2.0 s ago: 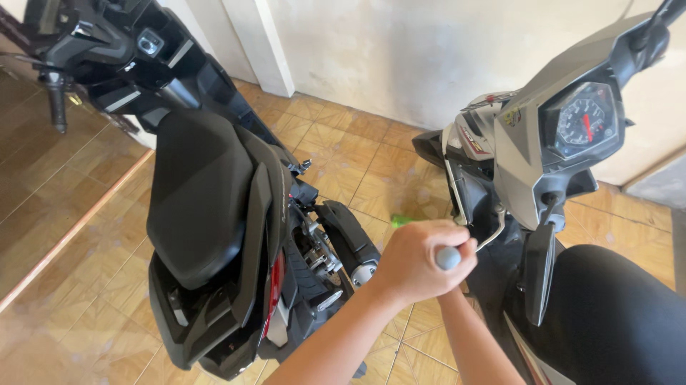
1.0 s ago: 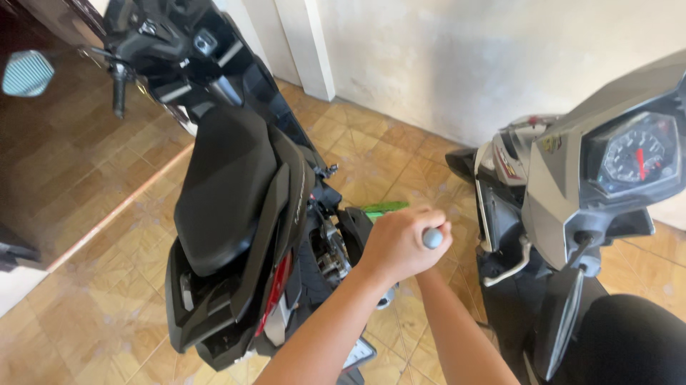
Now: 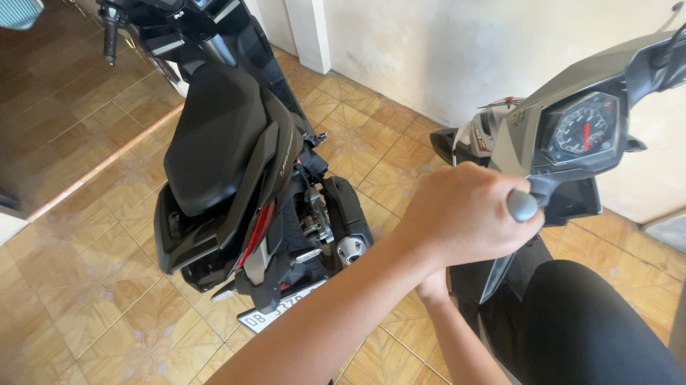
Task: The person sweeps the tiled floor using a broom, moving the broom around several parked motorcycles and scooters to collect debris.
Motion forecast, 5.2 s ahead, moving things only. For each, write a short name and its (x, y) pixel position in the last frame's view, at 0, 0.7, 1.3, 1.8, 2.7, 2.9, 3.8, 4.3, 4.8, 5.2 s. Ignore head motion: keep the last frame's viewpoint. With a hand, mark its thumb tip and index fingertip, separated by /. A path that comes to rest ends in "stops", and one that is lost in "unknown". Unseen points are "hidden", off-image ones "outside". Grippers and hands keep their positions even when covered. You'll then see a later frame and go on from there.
green broom with grey handle: (521, 205) (447, 247) (508, 227) (375, 282) outside outside outside outside outside outside
left hand: (534, 210)/(509, 219) (463, 252)/(455, 249) (478, 264)/(453, 267) (375, 282)/(372, 276) outside outside outside outside outside outside
right hand: (418, 230)/(410, 230) (420, 205)/(410, 197) (379, 250)/(399, 239) (377, 228)/(389, 222) (358, 380)/(358, 355) outside outside outside outside outside

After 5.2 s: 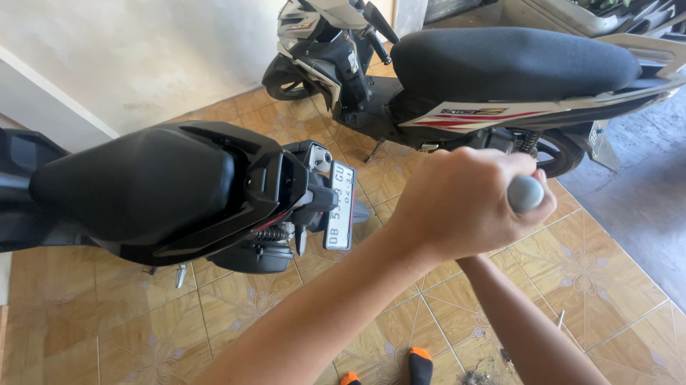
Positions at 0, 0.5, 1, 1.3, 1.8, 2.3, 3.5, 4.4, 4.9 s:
green broom with grey handle: (524, 194) (534, 274) (543, 192) (554, 158) (565, 61) (544, 100) (495, 61) (524, 87) (538, 104)
left hand: (536, 200)/(514, 203) (536, 290)/(516, 291) (554, 195)/(529, 195) (569, 146)/(547, 153) (601, 15)/(581, 34) (556, 75)/(540, 87) (515, 24)/(503, 40) (546, 45)/(535, 58) (543, 81)/(535, 87)
right hand: (431, 214)/(429, 189) (437, 275)/(436, 247) (422, 214)/(427, 189) (447, 198)/(447, 175) (458, 145)/(456, 124) (458, 138)/(456, 122) (477, 106)/(480, 90) (480, 131)/(481, 114) (427, 128)/(430, 110)

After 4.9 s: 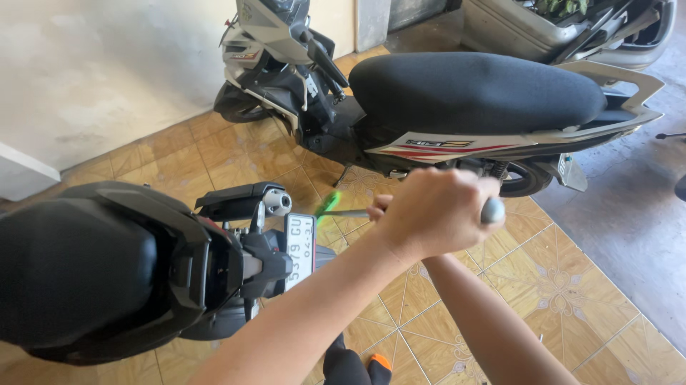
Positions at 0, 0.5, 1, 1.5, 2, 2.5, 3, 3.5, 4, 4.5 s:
green broom with grey handle: (492, 212) (488, 251) (452, 340) outside outside outside outside outside outside outside
left hand: (493, 208)/(484, 210) (500, 265)/(487, 269) outside/(409, 376) outside outside outside unknown
right hand: (373, 216)/(376, 189) (427, 267)/(430, 238) (352, 287)/(364, 258) (414, 372)/(408, 347) outside outside outside outside outside outside

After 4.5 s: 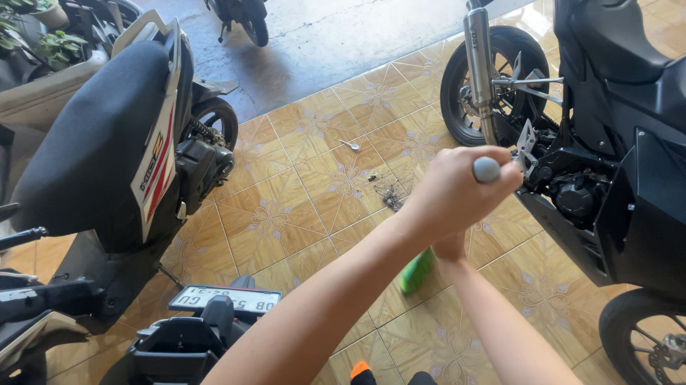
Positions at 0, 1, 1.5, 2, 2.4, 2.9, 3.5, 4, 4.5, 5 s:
green broom with grey handle: (486, 170) (511, 196) (470, 226) (475, 170) (504, 158) (510, 133) (532, 57) (498, 13) outside outside
left hand: (511, 174)/(504, 186) (549, 226)/(528, 253) (487, 250)/(476, 258) (498, 170)/(496, 180) (534, 140)/(517, 150) (565, 57)/(564, 74) (561, 17)/(546, 38) outside outside outside
right hand: (438, 211)/(435, 207) (404, 260)/(407, 272) (381, 221)/(384, 235) (400, 199)/(404, 214) (430, 151)/(436, 167) (479, 158)/(483, 172) (451, 95)/(453, 102) (450, 92)/(452, 104) (435, 47)/(435, 45) (410, 60)/(412, 64)

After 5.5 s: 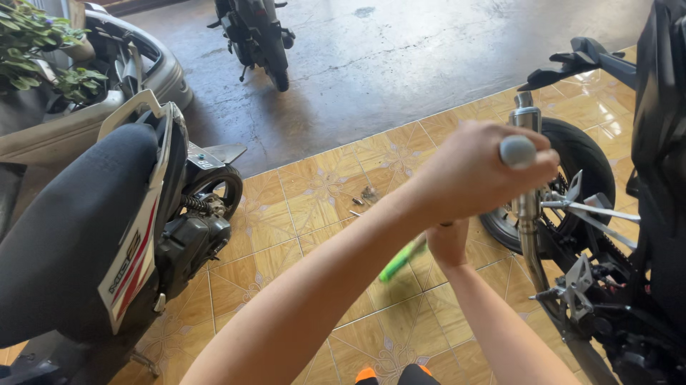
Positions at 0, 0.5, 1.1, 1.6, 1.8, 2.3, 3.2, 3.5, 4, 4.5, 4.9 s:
green broom with grey handle: (517, 151) (476, 143) (355, 124) (321, 209) (268, 179) (256, 197) (155, 217) (191, 237) (120, 148) (237, 129) (181, 100)
left hand: (549, 167)/(543, 181) (510, 124)/(502, 145) (382, 100)/(372, 126) (319, 176)/(321, 202) (258, 154)/(266, 189) (212, 198)/(213, 212) (93, 218)/(102, 238) (127, 223)/(136, 242) (63, 143)/(78, 161) (201, 124)/(204, 132) (136, 80)/(144, 105)
right hand: (427, 212)/(428, 207) (420, 193)/(426, 168) (302, 271)/(307, 267) (345, 242)/(343, 238) (307, 247)/(309, 246) (232, 290)/(224, 279) (152, 310)/(150, 304) (233, 254)/(233, 247) (131, 255)/(138, 249) (216, 196)/(209, 184) (205, 173)/(199, 159)

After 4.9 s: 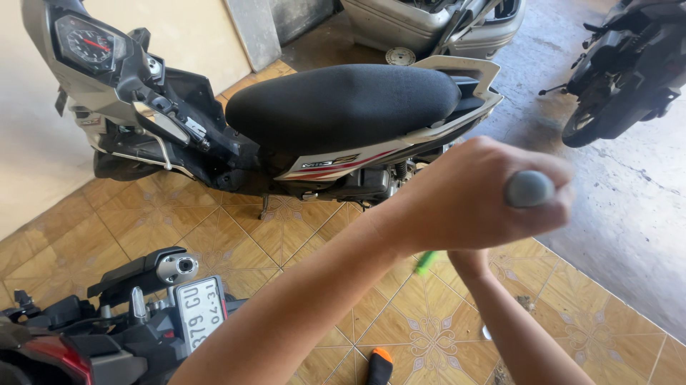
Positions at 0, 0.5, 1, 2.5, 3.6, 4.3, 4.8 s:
green broom with grey handle: (528, 189) (496, 266) (395, 250) outside outside outside outside
left hand: (554, 208)/(518, 221) (508, 276)/(492, 288) (359, 291)/(352, 291) outside outside outside outside
right hand: (442, 219)/(452, 201) (426, 259)/(428, 247) (298, 255)/(310, 235) (377, 370)/(382, 349) outside outside outside

